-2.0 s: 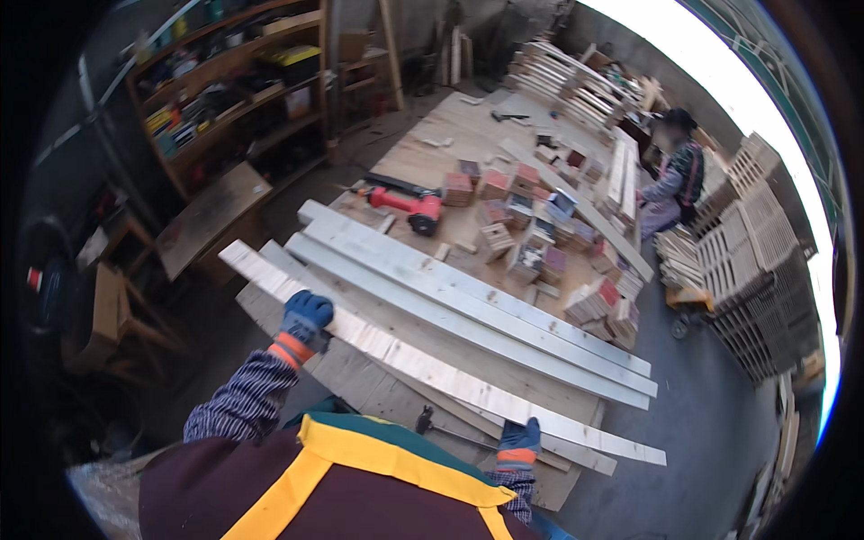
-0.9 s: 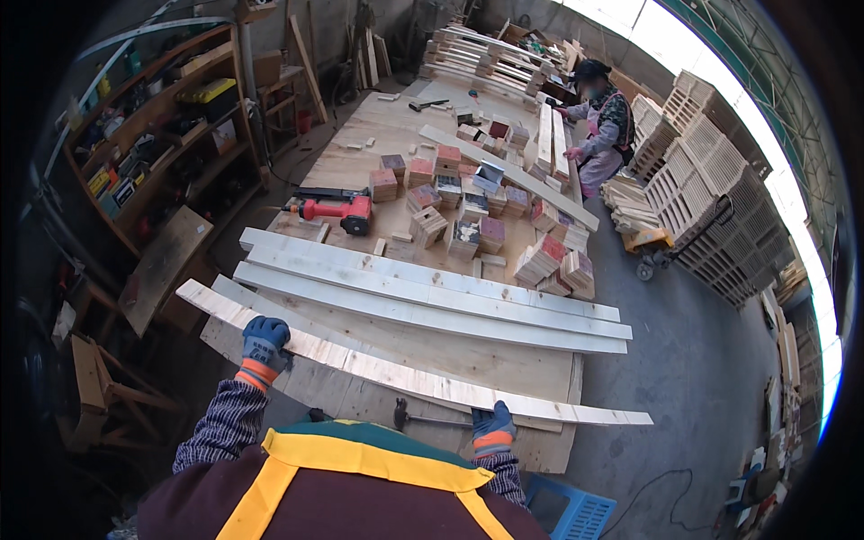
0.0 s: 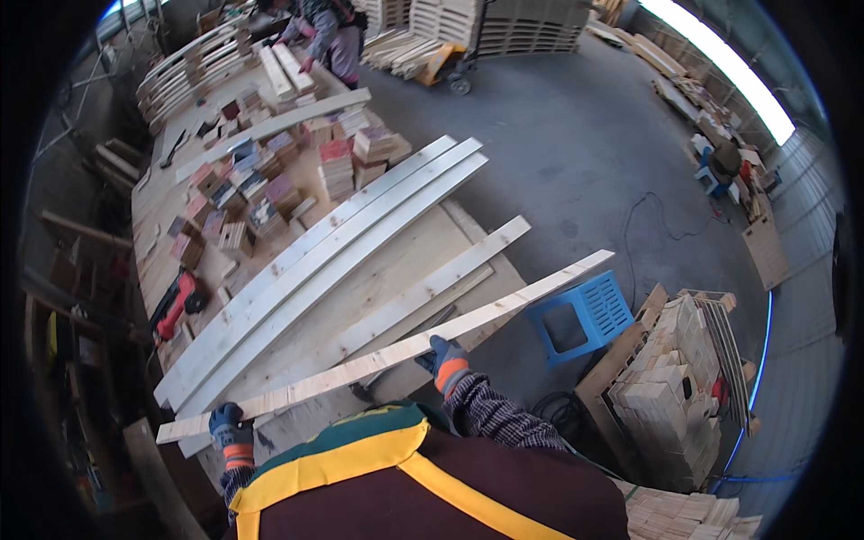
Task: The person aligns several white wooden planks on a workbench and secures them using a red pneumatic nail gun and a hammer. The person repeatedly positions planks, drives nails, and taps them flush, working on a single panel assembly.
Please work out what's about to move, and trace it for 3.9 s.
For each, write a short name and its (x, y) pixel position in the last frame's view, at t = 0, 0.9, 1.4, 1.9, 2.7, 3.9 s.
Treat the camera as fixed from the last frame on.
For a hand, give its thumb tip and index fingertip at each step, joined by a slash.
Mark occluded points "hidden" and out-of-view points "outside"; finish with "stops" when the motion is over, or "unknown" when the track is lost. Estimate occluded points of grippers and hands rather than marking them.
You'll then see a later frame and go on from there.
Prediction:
long white wooden plank: (344, 373) (309, 358) (313, 360) (307, 359) (302, 358) (292, 399)
long white wooden plank: (367, 328) (367, 328) (367, 328) (290, 348) (280, 352) hidden
left hand: (248, 421)/(237, 415) (240, 414)/(226, 396) (302, 402)/(286, 367) (280, 368)/(274, 359) (292, 370)/(277, 361) (280, 415)/(270, 399)
right hand: (432, 336)/(429, 336) (380, 358)/(385, 347) (392, 345)/(368, 311) (372, 304)/(360, 292) (389, 287)/(365, 288) (368, 358)/(343, 337)

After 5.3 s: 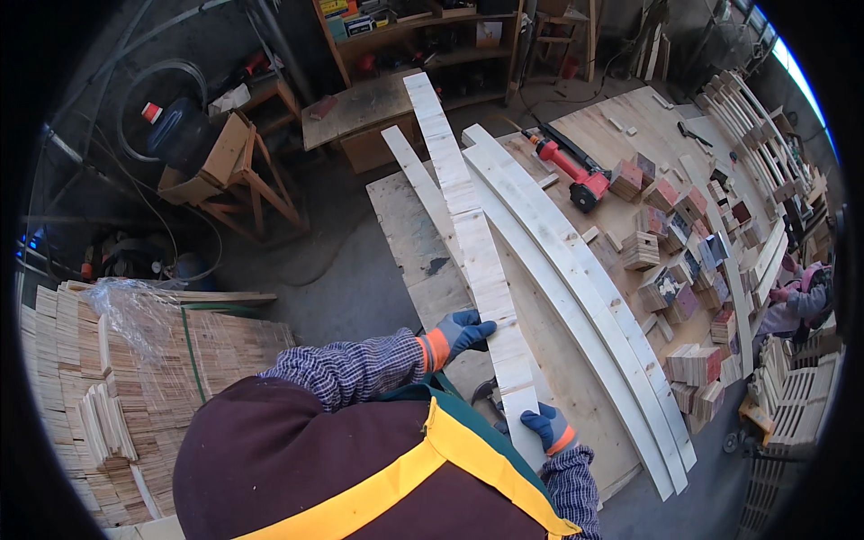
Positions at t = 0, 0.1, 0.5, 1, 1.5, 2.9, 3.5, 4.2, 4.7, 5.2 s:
long white wooden plank: (494, 304) (495, 304) (490, 314) (485, 309) (478, 311) (508, 334) (525, 365) (543, 409) stops
left hand: (493, 322)/(494, 325) (494, 323)/(495, 328) (505, 332)/(503, 336) (498, 331)/(504, 331) (494, 332)/(498, 334) (421, 363)/(430, 355) (472, 389)/(480, 384) (517, 406)/(552, 394) (518, 403)/(549, 391) (513, 398)/(544, 388)
right hand: (525, 417)/(514, 405) (522, 416)/(516, 401) (518, 407)/(540, 375) (509, 402)/(539, 370) (505, 399)/(533, 370) (482, 370)/(509, 352) (484, 492)/(500, 498) (576, 510)/(588, 509) (579, 507)/(589, 506) (575, 505)/(582, 504)

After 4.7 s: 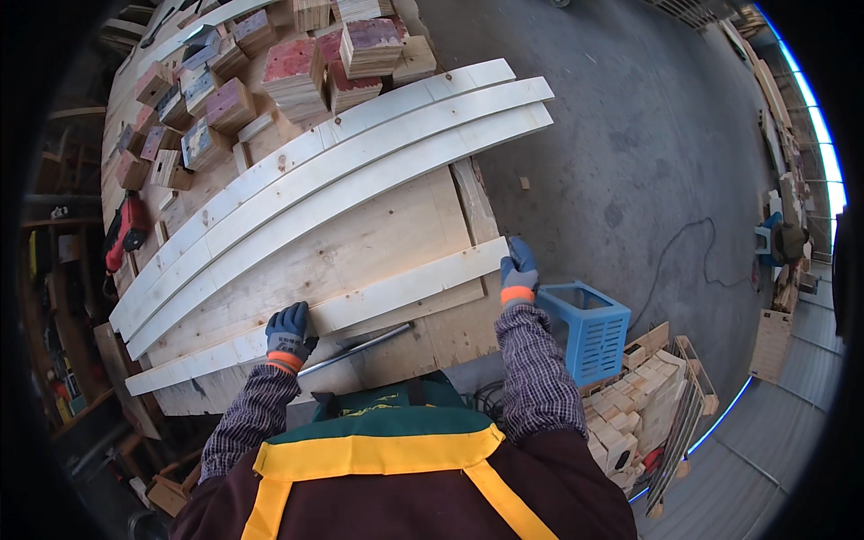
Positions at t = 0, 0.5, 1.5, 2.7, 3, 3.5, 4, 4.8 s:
long white wooden plank: (321, 319) (322, 317) (234, 356) (226, 391) (226, 391) (226, 391) (226, 391) (212, 352)
left hand: (313, 339)/(303, 303) (312, 339)/(302, 304) (327, 337)/(316, 315) (206, 351)/(211, 334) (203, 325)/(213, 312) (179, 363)/(181, 334) (337, 443)/(333, 421) (207, 360)/(194, 344)
right hand: (504, 258)/(512, 240) (501, 260)/(506, 246) (403, 315)/(391, 287) (271, 443)/(223, 410) (262, 441)/(208, 430) (252, 489)/(213, 482) (192, 403)/(166, 352) (294, 331)/(269, 292)

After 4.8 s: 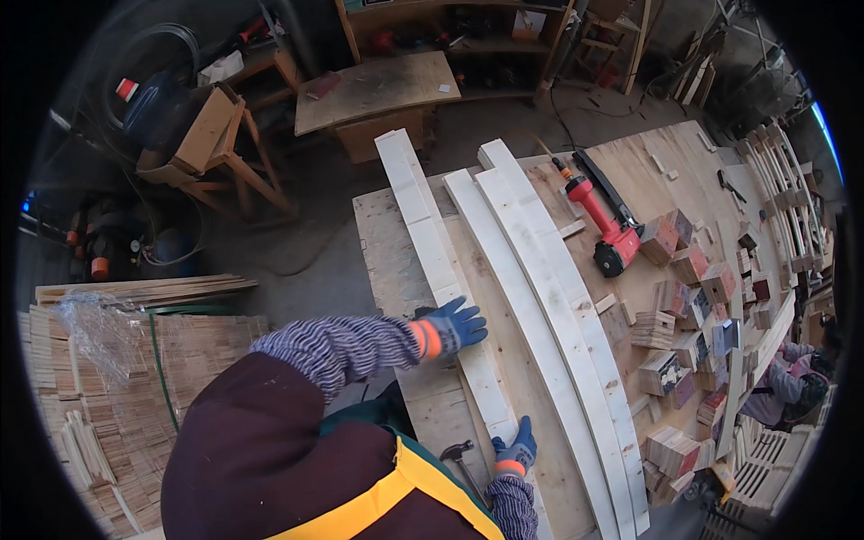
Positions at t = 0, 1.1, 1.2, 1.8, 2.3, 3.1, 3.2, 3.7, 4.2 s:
long white wooden plank: (475, 358) (448, 352) (443, 351) (310, 278) (528, 528) outside outside hidden hidden
long white wooden plank: (482, 358) (460, 347) (455, 345) (380, 270) (411, 411) (445, 523) (435, 524) outside outside
left hand: (462, 341)/(484, 329) (452, 383)/(473, 369) (451, 387)/(478, 369) (209, 171)/(337, 126) outside (388, 537)/(420, 537) (384, 537)/(415, 537) outside outside
right hand: (491, 442)/(529, 419) (477, 488)/(494, 477) (472, 494)/(489, 483) (377, 500)/(396, 485) (398, 436)/(421, 430) outside unknown

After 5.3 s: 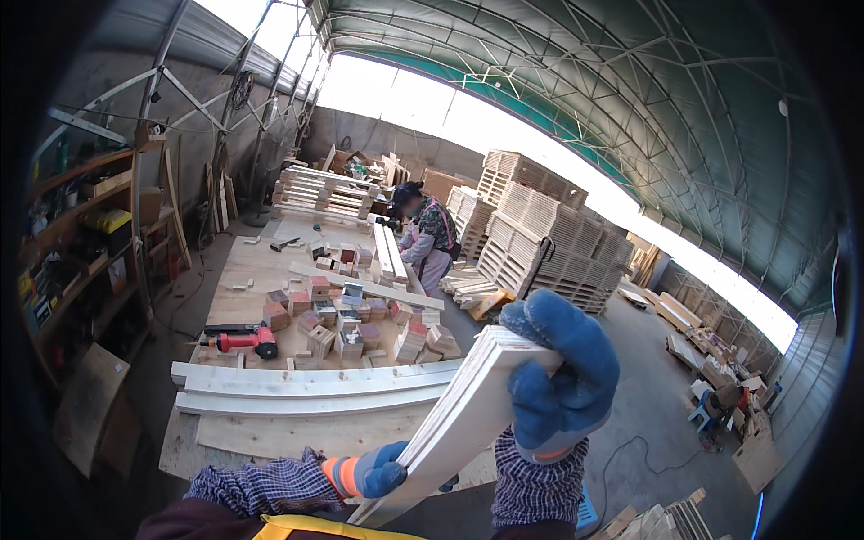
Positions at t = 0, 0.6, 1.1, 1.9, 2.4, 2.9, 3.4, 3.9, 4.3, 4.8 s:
long white wooden plank: (408, 489) (408, 488) (405, 494) (384, 495) (352, 418) (335, 440) (362, 465) (292, 481) (310, 467) (335, 463)
long white wooden plank: (394, 478) (395, 476) (392, 482) (368, 489) hidden hidden hidden hidden hidden hidden
left hand: (391, 472)/(446, 451) (418, 496)/(450, 457) (416, 496)/(447, 455) (375, 521)/(375, 500) (368, 458)/(364, 443) (253, 359)/(253, 356) (178, 433)/(190, 434) (220, 460)/(226, 463) (228, 448)/(244, 459) (242, 448)/(244, 458)
right hand: (518, 365)/(550, 294) (501, 365)/(551, 294) (505, 369)/(553, 302) (484, 353)/(515, 291) (494, 386)/(497, 358) (470, 512)/(439, 500) (470, 448)/(454, 440) (458, 463)/(443, 466) (448, 451)/(432, 457) (422, 455)/(417, 460)

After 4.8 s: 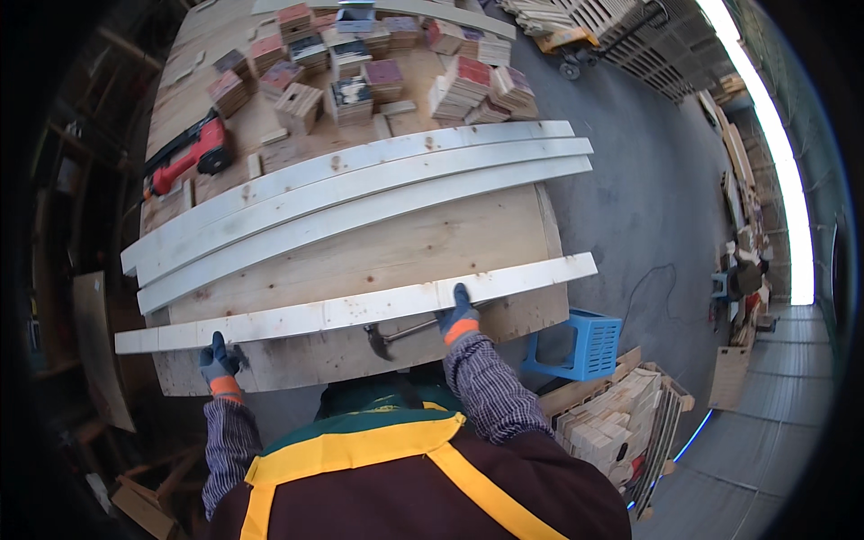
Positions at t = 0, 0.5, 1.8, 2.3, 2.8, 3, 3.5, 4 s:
long white wooden plank: (337, 313) (435, 291) (474, 270) (381, 292) (328, 307) (329, 306) (330, 320) (257, 329)
left hand: (220, 331)/(228, 337) (505, 295)/(490, 257) (477, 282)/(472, 257) (487, 282)/(484, 260) (494, 266)/(492, 261) (495, 271)/(493, 257) (469, 290)/(454, 246) (255, 321)/(223, 305)
right hand: (459, 285)/(451, 286) (402, 286)/(392, 288) (557, 257)/(563, 245) (526, 272)/(521, 253) (476, 351)/(466, 335) (491, 350)/(484, 339) (493, 341)/(487, 325) (371, 298)/(362, 287)

